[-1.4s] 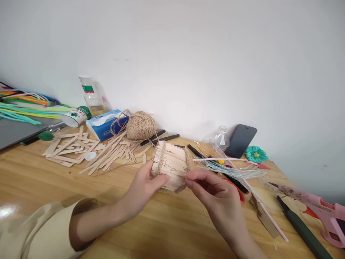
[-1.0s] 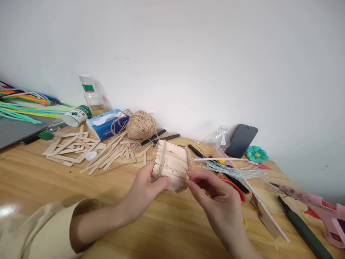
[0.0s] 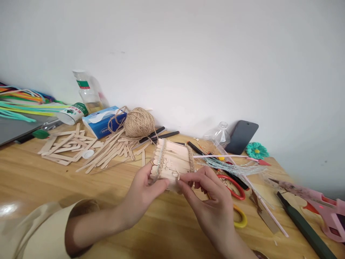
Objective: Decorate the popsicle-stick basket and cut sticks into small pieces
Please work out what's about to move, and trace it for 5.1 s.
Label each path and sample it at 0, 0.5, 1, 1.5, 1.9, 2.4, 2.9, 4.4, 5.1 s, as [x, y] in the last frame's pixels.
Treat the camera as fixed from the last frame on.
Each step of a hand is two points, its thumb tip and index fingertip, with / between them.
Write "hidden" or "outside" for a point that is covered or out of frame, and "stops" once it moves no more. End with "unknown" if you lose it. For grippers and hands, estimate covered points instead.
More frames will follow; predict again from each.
popsicle-stick basket: [172, 163] [173, 167] [173, 170] [167, 169] [175, 147] [180, 138] [182, 144] [181, 144] [179, 145]
scissors with red and yellow handles: [233, 197] [233, 197] [233, 197] [233, 197] [233, 197] [216, 184] [215, 186] [204, 212] [227, 196]
left hand: [172, 177]/[173, 167] [167, 178]/[170, 173] [165, 165]/[167, 176] [159, 152]/[156, 166] [158, 149]/[161, 156] [174, 139]/[169, 148] [176, 147]/[175, 151] [160, 183]/[163, 185] [163, 150]/[177, 143]
right hand: [182, 179]/[180, 181] [185, 181]/[181, 169] [187, 180]/[182, 181] [192, 178]/[189, 181] [200, 191]/[195, 193] [221, 198]/[220, 188] [233, 205]/[221, 187] [196, 241]/[176, 227] [213, 200]/[218, 211]

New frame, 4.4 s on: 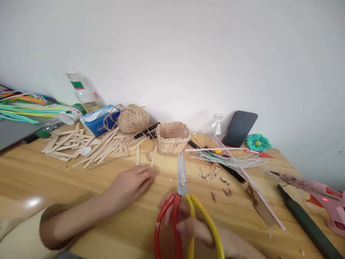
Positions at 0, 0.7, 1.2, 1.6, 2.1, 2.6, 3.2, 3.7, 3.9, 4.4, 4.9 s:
popsicle-stick basket: [173, 137] [171, 139] [167, 139] [174, 175] [170, 179] [171, 192] [173, 197] [168, 204] [163, 201] [159, 179] [158, 183]
scissors with red and yellow handles: [183, 201] [214, 186] [199, 200] outside stops
left hand: [151, 176]/[155, 178] [154, 144]/[168, 137] [152, 151]/[158, 145] [159, 191]/[166, 177] [160, 203]/[163, 195] [160, 217]/[174, 200] [152, 222]/[172, 191] [160, 224]/[163, 211] [162, 224]/[167, 206] [147, 214]/[153, 169] [166, 258]/[166, 195]
right hand: [176, 229]/[159, 215] [201, 191]/[206, 202] [208, 209]/[212, 200] [183, 208]/[176, 206] [183, 213]/[179, 212] [193, 216]/[182, 228] outside [183, 257]/[165, 241] outside/[165, 238] [195, 242]/[204, 239] [161, 235]/[187, 202]

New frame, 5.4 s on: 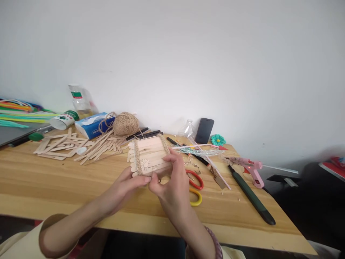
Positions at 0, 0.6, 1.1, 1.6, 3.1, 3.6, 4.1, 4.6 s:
popsicle-stick basket: [150, 156] [153, 155] [152, 159] [149, 162] [140, 167] [142, 179] [140, 177] [136, 169]
left hand: [153, 177]/[162, 162] [155, 177]/[165, 157] [154, 185]/[165, 164] [150, 188]/[160, 166] [148, 188]/[156, 173] [144, 192]/[159, 180] unknown
right hand: [158, 173]/[163, 160] [158, 172]/[166, 156] [162, 175]/[167, 170] [160, 177]/[165, 175] [165, 172]/[160, 174] [162, 178]/[156, 176] [160, 172]/[156, 170] [159, 176]/[155, 173]

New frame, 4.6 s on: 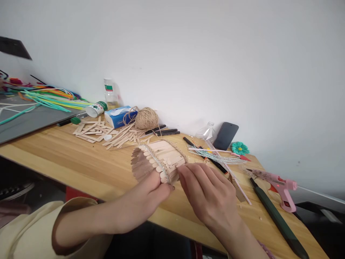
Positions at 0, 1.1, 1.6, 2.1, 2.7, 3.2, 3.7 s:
popsicle-stick basket: [160, 163] [161, 162] [157, 161] [161, 159] [160, 160] [163, 165] [161, 141]
left hand: [172, 179]/[176, 185] [167, 180]/[173, 167] [170, 181]/[176, 187] [170, 178]/[175, 169] [167, 180]/[171, 173] [163, 185]/[173, 167] [152, 135]/[160, 128]
right hand: [183, 174]/[178, 170] [191, 170]/[185, 173] [183, 172]/[177, 173] [187, 167]/[180, 174] [198, 163]/[192, 165] [229, 173]/[219, 178] [211, 177]/[214, 193]

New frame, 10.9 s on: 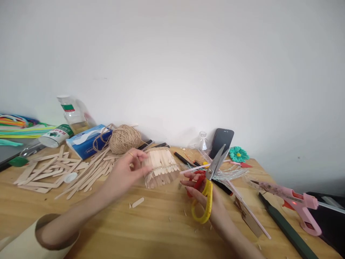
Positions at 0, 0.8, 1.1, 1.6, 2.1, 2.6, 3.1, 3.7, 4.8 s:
popsicle-stick basket: [160, 167] [149, 185] [166, 179] [164, 181] [151, 171] [151, 176] [151, 180] [152, 182] [143, 158]
scissors with red and yellow handles: [206, 182] [206, 183] [203, 188] [203, 190] [202, 188] [200, 190] [199, 194] [198, 195] [191, 198]
left hand: [152, 165]/[148, 158] [162, 162]/[152, 159] [157, 178]/[145, 177] [156, 203]/[156, 153] [147, 184]/[147, 143] [146, 184]/[150, 149] [146, 188]/[151, 152] [146, 191]/[152, 154] [146, 171]/[125, 140]
right hand: [189, 186]/[193, 180] [189, 186]/[197, 186] [179, 192]/[188, 187] [179, 198]/[188, 189] [207, 185]/[210, 188] [209, 190]/[208, 192] [208, 192]/[207, 196] [208, 192]/[208, 199] [186, 204]/[195, 201]

